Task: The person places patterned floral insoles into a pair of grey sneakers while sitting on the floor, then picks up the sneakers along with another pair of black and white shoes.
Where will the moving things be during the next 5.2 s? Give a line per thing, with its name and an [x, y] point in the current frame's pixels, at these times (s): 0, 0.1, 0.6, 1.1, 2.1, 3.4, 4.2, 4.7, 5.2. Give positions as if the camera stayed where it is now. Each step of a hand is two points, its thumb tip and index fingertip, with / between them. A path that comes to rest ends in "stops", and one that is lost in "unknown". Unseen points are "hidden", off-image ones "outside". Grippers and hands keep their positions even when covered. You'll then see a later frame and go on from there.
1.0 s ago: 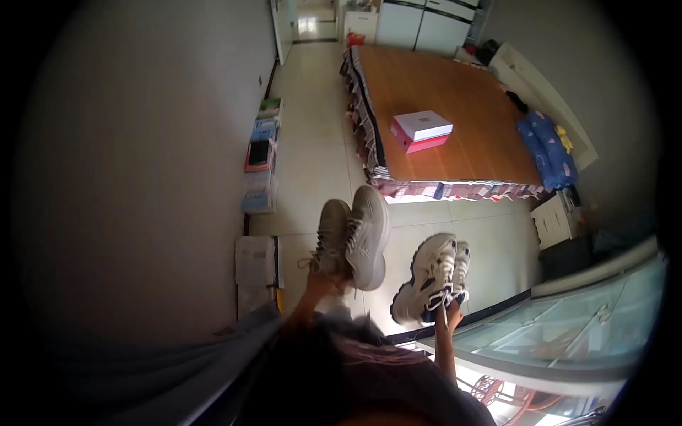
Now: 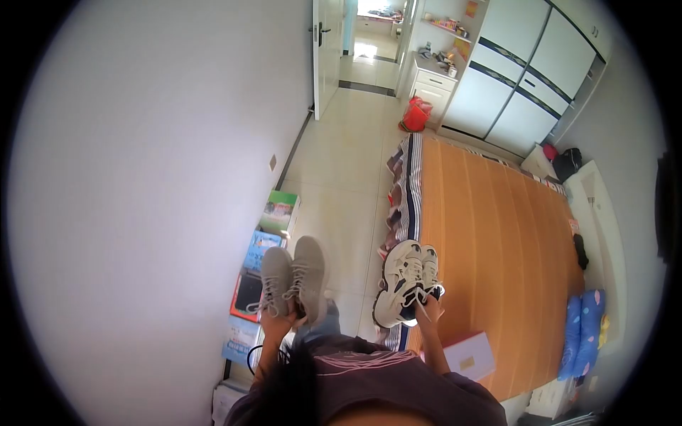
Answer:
pair of grey sneakers: [293, 281] [304, 236] [349, 104] [344, 60] [353, 28] [426, 28] [475, 43] [508, 56] [527, 64]
pair of black and white sneakers: [409, 282] [408, 246] [405, 122] [391, 63] [375, 31] [434, 40] [483, 48] [510, 65] [535, 74]
left hand: [295, 312]/[283, 304] [305, 265]/[293, 257] [351, 117]/[344, 113] [345, 67]/[339, 62] [354, 31]/[351, 31] [422, 28]/[423, 28] [471, 42]/[471, 42] [504, 54]/[504, 55] [524, 63]/[523, 62]
right hand: [411, 298]/[415, 299] [412, 258]/[417, 261] [407, 128]/[411, 131] [394, 65]/[396, 68] [376, 31]/[377, 33] [431, 39]/[432, 40] [481, 48]/[481, 49] [509, 64]/[510, 66] [534, 73]/[535, 75]

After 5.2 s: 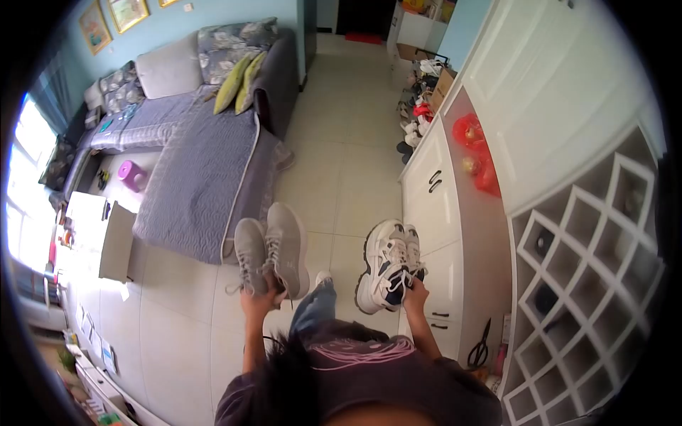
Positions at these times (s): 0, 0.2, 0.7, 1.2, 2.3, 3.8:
pair of grey sneakers: [272, 252] [301, 172] [323, 71] [328, 34] [344, 11] [393, 34]
pair of black and white sneakers: [391, 265] [405, 201] [388, 77] [376, 39] [368, 15] [380, 34]
left hand: [271, 285]/[259, 280] [301, 201]/[290, 195] [321, 82]/[311, 81] [327, 39]/[320, 39] [340, 13]/[338, 14] [387, 31]/[390, 33]
right hand: [402, 279]/[404, 276] [415, 215]/[416, 218] [393, 82]/[396, 86] [380, 40]/[382, 43] [368, 16]/[370, 17] [376, 32]/[374, 33]

